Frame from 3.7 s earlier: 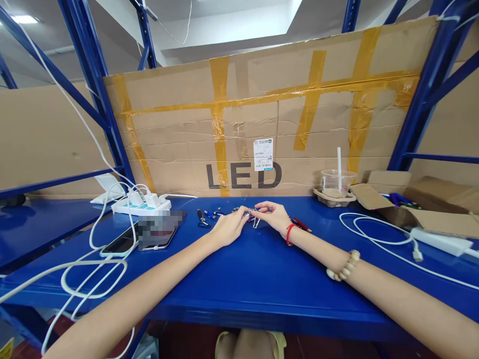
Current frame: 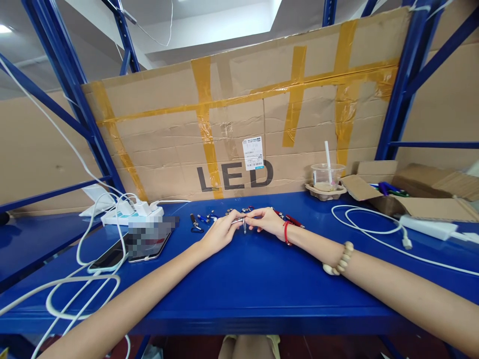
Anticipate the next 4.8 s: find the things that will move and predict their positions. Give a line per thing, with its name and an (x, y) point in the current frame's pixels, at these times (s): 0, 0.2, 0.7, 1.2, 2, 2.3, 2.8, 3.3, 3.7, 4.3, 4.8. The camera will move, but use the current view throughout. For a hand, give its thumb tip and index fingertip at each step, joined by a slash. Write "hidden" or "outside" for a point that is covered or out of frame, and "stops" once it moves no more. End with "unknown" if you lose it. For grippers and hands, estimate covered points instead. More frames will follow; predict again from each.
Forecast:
pale pink pen with silver trim: (244, 224) (243, 225) (240, 224) (241, 215) (242, 219) (241, 218) (240, 218) (240, 218) (239, 218) (239, 222) (236, 217)
left hand: (241, 222)/(246, 218) (241, 224)/(243, 224) (237, 221)/(245, 217) (235, 218)/(241, 214) (237, 218)/(243, 213) (237, 218)/(242, 213) (236, 218)/(241, 213) (236, 218)/(242, 213) (237, 218)/(242, 213) (238, 221)/(244, 213) (234, 217)/(240, 210)
right hand: (243, 220)/(242, 220) (242, 221)/(242, 221) (243, 219)/(239, 222) (241, 211)/(238, 218) (244, 217)/(243, 217) (243, 218)/(244, 219) (242, 217)/(242, 219) (241, 217)/(243, 219) (241, 216)/(242, 219) (240, 219)/(240, 221) (236, 223)/(232, 218)

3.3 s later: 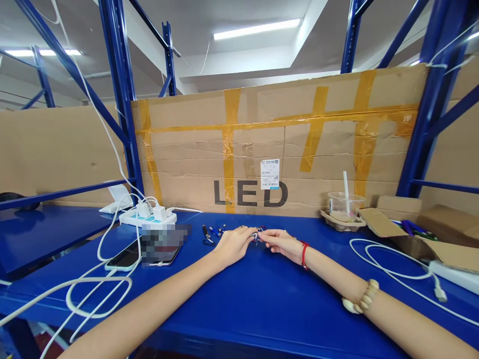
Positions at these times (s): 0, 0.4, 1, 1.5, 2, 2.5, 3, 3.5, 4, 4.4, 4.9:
pale pink pen with silver trim: (257, 236) (256, 237) (256, 241) (253, 235) (255, 240) (257, 238) (257, 237) (261, 239) (261, 243) (258, 243) (260, 252)
left hand: (253, 236)/(258, 231) (254, 236)/(259, 232) (255, 239)/(261, 232) (251, 234)/(257, 228) (252, 236)/(256, 234) (254, 235)/(258, 231) (255, 235)/(258, 232) (257, 237)/(262, 231) (257, 240)/(262, 237) (254, 240)/(255, 240) (256, 245)/(257, 252)
right hand: (258, 235)/(259, 238) (259, 235)/(259, 238) (258, 238)/(256, 240) (254, 242)/(248, 236) (255, 234)/(256, 238) (258, 230)/(257, 235) (258, 229)/(257, 236) (260, 231)/(258, 235) (258, 235)/(259, 230) (256, 232)/(251, 226) (252, 230)/(250, 224)

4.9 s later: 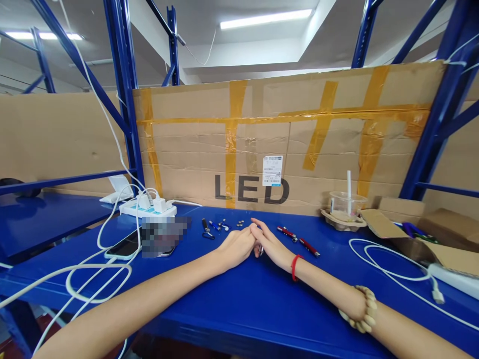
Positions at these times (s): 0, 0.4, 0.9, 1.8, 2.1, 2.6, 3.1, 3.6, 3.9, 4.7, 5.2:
pale pink pen with silver trim: (259, 247) hidden hidden (264, 237) stops
left hand: (256, 240)/(256, 247) (259, 237)/(262, 232) (258, 242)/(266, 224) (257, 247)/(267, 222) (256, 231)/(260, 217) (254, 229)/(254, 230) (255, 232)/(257, 233) (256, 233)/(261, 229) (255, 235)/(260, 227) (256, 235)/(262, 226) (248, 222)/(250, 220)
right hand: (253, 224)/(250, 219) (253, 225)/(246, 226) (253, 226)/(259, 244) (248, 237)/(259, 248) (251, 230)/(260, 243) (255, 226)/(258, 239) (254, 227)/(255, 240) (254, 230)/(253, 240) (254, 232)/(251, 242) (254, 230)/(257, 242) (253, 231)/(250, 239)

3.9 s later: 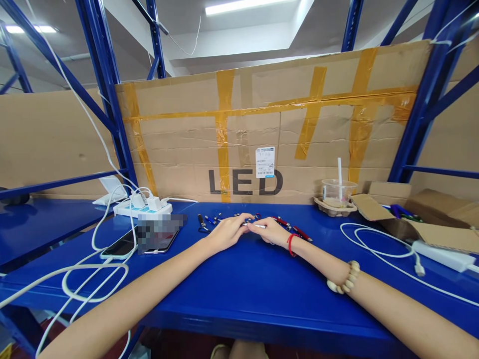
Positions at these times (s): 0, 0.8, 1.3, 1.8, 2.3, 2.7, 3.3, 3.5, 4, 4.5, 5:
left hand: (248, 226)/(254, 219) (249, 227)/(255, 217) (242, 215)/(244, 212) (237, 210)/(240, 211) (246, 220)/(246, 224) (247, 222)/(246, 230) (246, 218)/(244, 228) (236, 207)/(241, 218) (235, 207)/(240, 219) (237, 209)/(242, 221) (241, 213)/(244, 224)

